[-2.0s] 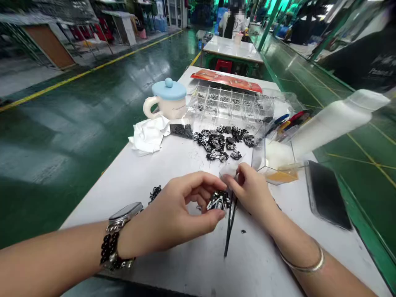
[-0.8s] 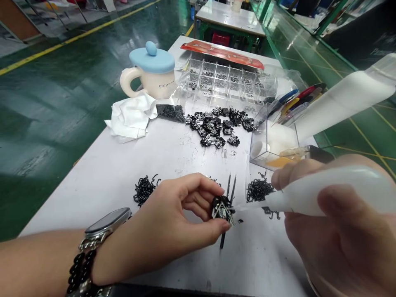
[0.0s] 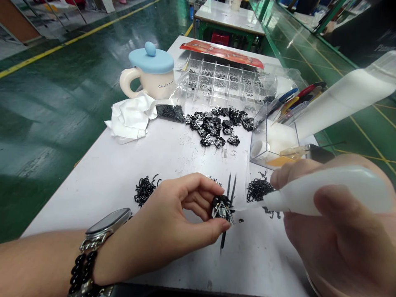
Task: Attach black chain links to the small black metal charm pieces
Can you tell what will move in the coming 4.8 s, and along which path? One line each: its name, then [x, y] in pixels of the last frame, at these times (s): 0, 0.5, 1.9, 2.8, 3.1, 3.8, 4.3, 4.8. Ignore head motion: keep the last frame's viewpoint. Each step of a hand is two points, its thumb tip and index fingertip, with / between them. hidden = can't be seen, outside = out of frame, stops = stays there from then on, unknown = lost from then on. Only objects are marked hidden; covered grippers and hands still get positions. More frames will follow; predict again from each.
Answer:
black and silver metal charm: [222, 209] [221, 208] [200, 149] [215, 183] [214, 180] [213, 179] [222, 203] [221, 205]
tiny black and silver metal part: hidden hidden [220, 188] [232, 177] [231, 176] [247, 181] [238, 206] [237, 208]
left hand: [229, 223]/[225, 201] [227, 222]/[224, 198] [206, 158]/[202, 137] [217, 187]/[226, 167] [215, 185]/[226, 165] [214, 184]/[227, 165] [224, 223]/[238, 186] [223, 228]/[225, 188]
right hand: [321, 182]/[324, 198] [334, 184]/[329, 195] [227, 189]/[224, 189] [235, 173]/[235, 176] [237, 178]/[238, 179] [251, 183]/[254, 174] [239, 214]/[240, 200] [239, 219]/[242, 204]

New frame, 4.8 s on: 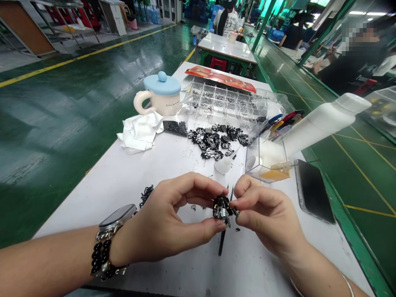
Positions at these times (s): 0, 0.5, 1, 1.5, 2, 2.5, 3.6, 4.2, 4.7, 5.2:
left hand: [223, 229]/[225, 195] [218, 232]/[226, 200] [217, 234]/[228, 201] [223, 231]/[228, 200] [221, 229]/[227, 200] [220, 229]/[226, 200] [223, 226]/[225, 197] stops
right hand: [236, 220]/[238, 208] [232, 216]/[236, 207] [234, 219]/[236, 210] [235, 221]/[236, 212] [233, 216]/[231, 212] [230, 214]/[232, 214] [232, 212]/[231, 206] [234, 208]/[233, 206] [234, 210]/[235, 205] [233, 212]/[235, 207]

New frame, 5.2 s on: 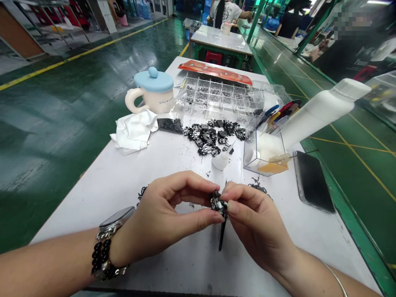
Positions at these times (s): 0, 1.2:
left hand: [218, 222]/[219, 193] [218, 224]/[215, 200]
right hand: [227, 208]/[230, 203] [231, 217]/[221, 213]

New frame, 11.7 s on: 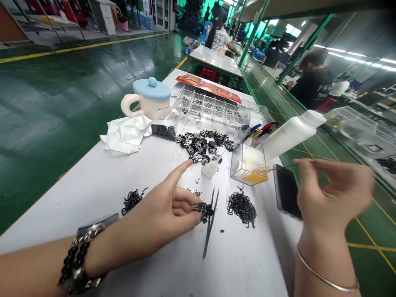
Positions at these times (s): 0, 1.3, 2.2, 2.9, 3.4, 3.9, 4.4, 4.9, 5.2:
black and silver metal charm: [204, 212] hidden [196, 191] [201, 215] [200, 219] [208, 215] [207, 206] [203, 212] [205, 213]
black chain link: hidden hidden [215, 231] [219, 232] [218, 233] [229, 227] [225, 225] [221, 226] [229, 219]
left hand: [201, 211]/[190, 163] [170, 158]/[158, 137] [193, 194]/[190, 166] [201, 207]/[201, 183] [204, 212]/[198, 181] [203, 209]/[207, 184] [205, 211]/[210, 196] [205, 214]/[206, 199] [206, 220]/[210, 202]
right hand: [297, 171]/[300, 162] [151, 194]/[146, 197] [227, 231]/[219, 240] [230, 233]/[226, 244] [229, 235]/[225, 242] [233, 231]/[233, 237] [232, 230]/[231, 234] [230, 229]/[228, 234] [233, 223]/[234, 226]

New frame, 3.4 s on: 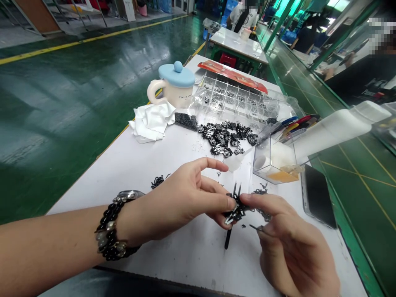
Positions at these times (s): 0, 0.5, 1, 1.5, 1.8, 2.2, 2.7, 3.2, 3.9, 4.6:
black and silver metal charm: [235, 210] [242, 207] [242, 199] [240, 204] [241, 205] [246, 215] [249, 219] [250, 224] [248, 221] [254, 229]
black chain link: [254, 228] [265, 223] [262, 221] [257, 221] [266, 215] [262, 212] [259, 212] [257, 218] [253, 219] [261, 228]
left hand: [242, 205]/[229, 172] [241, 201]/[239, 176] [243, 203]/[245, 188] [242, 207]/[242, 191] [244, 212]/[246, 194] [249, 221]/[253, 203] [251, 223]/[256, 208] [251, 231]/[252, 209] [252, 232]/[252, 211] [255, 247]/[257, 221]
right hand: [265, 231]/[268, 239] [267, 227]/[274, 235] [268, 227]/[274, 231] [265, 225]/[270, 230] [269, 219]/[275, 223] [270, 212]/[271, 216] [263, 213]/[266, 215] [263, 218]/[264, 220] [259, 219]/[261, 223] [257, 226]/[268, 221]

